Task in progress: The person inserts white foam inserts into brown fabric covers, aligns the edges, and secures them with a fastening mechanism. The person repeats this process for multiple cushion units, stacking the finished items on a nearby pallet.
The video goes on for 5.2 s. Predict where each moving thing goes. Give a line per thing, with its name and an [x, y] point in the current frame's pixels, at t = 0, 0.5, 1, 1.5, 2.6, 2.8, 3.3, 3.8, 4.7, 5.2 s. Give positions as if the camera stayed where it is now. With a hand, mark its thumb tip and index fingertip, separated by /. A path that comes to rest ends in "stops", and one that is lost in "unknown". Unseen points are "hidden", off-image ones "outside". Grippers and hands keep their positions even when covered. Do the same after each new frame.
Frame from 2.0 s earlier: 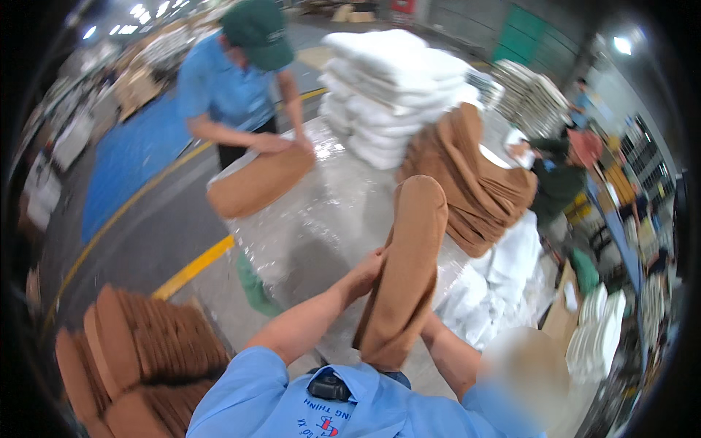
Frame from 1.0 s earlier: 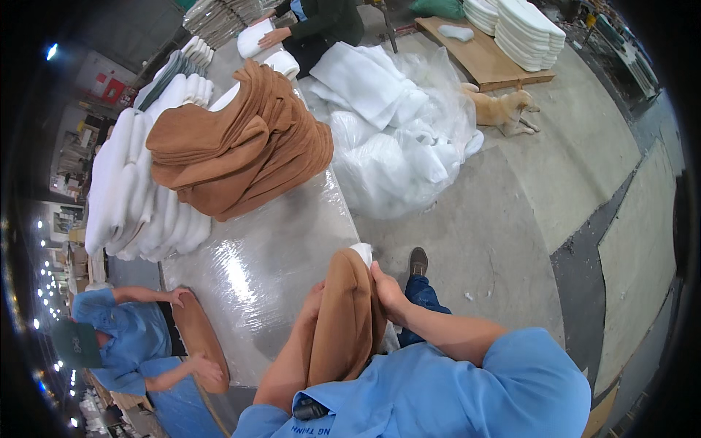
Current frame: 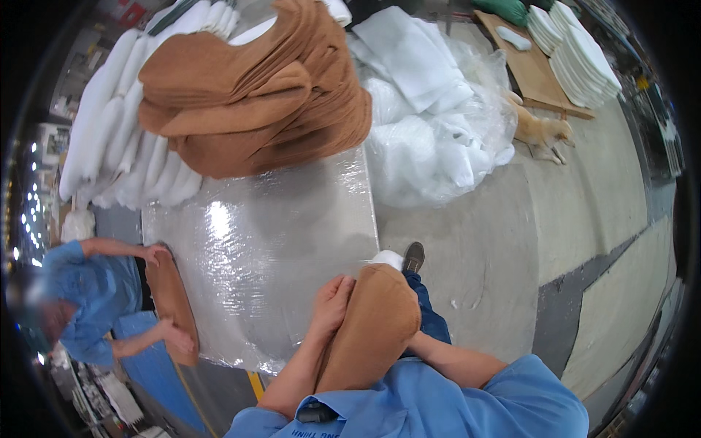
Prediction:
brown fabric cushion with white foam insert: [370, 326] [378, 324] [378, 323] [372, 323] [342, 338] [346, 337] [361, 336] [369, 330] [375, 335] [392, 354]
left hand: [349, 277]/[357, 290] [366, 264]/[370, 278] [372, 257]/[369, 274] [375, 254]/[374, 267] [335, 284]/[343, 284] [335, 283]/[344, 283] [341, 281]/[350, 286] [355, 267]/[354, 284] [361, 277]/[357, 282] [396, 298]/[389, 300]
right hand: [389, 281]/[382, 288] [378, 307]/[379, 308] [372, 312]/[376, 312] [374, 314]/[378, 313] [369, 303]/[363, 308] [375, 298]/[370, 301] [375, 296]/[366, 305] [363, 314]/[362, 316] [383, 263]/[383, 261] [418, 285]/[420, 292]

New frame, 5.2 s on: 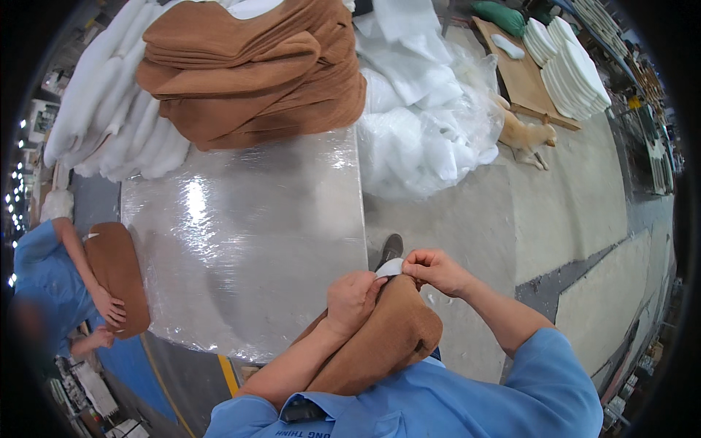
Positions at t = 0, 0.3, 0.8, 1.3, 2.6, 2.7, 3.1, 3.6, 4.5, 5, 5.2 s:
brown fabric cushion with white foam insert: [377, 337] [394, 335] [385, 338] [400, 340] [382, 334] [370, 339] [317, 369] [237, 300] [309, 310] [326, 322] [324, 318]
left hand: [382, 279]/[375, 281] [395, 271]/[388, 274] [389, 265]/[380, 278] [408, 277]/[404, 283] [354, 296]/[348, 297] [330, 319]/[328, 317] [333, 386]/[340, 382] [209, 293]/[224, 264] [332, 266]/[334, 254] [387, 283]/[381, 278] [379, 286]/[372, 281]
right hand: [404, 267]/[406, 274] [413, 269]/[413, 275] [409, 264]/[407, 270] [423, 272]/[422, 275] [403, 246]/[402, 249] [388, 256]/[377, 240] [362, 355]/[327, 337] [295, 383]/[269, 347] [348, 304]/[350, 297] [371, 297]/[358, 292] [372, 298]/[359, 298]

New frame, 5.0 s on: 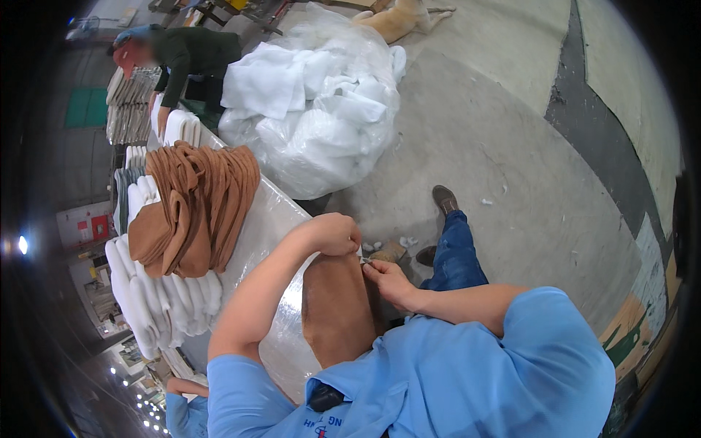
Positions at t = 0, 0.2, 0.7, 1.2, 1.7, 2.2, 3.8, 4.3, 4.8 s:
brown fabric cushion with white foam insert: [338, 309] [337, 307] [340, 303] [348, 300] [373, 307] [390, 295] [354, 302] [346, 299] [343, 300]
left hand: [354, 249]/[354, 247] [354, 255]/[353, 254] [357, 249]/[351, 251] [363, 244]/[358, 246] [343, 213]/[349, 221] [353, 262]/[362, 271] [340, 223]/[346, 228] [361, 243]/[356, 244] [360, 253]/[359, 254]
right hand: [362, 266]/[354, 270] [365, 265]/[360, 273] [369, 252]/[362, 263] [369, 244]/[359, 252] [370, 241]/[363, 244] [374, 242]/[367, 246] [379, 243]/[372, 259] [371, 246]/[372, 257] [370, 250]/[371, 258]

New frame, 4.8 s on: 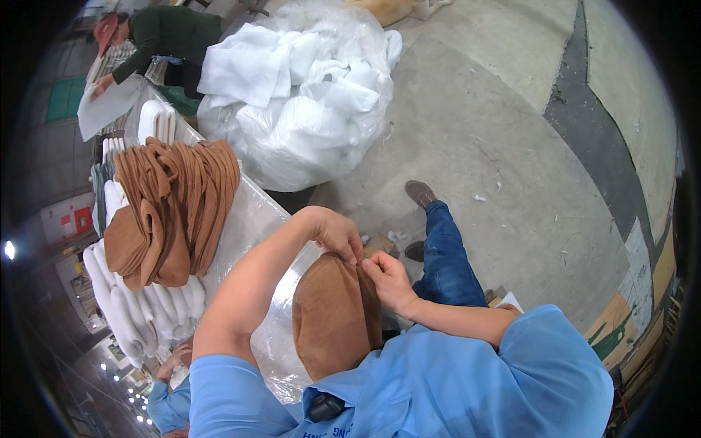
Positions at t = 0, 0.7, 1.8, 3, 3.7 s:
brown fabric cushion with white foam insert: [335, 315] [336, 316] [340, 315] [346, 308] [379, 286]
left hand: [353, 265]/[350, 264] [350, 263]/[348, 266] [357, 257]/[355, 256] [357, 243]/[359, 249] [377, 221]/[380, 227]
right hand: [363, 262]/[364, 270] [364, 265]/[366, 270] [362, 260]/[364, 262] [370, 248]/[366, 258] [385, 229]/[376, 234]

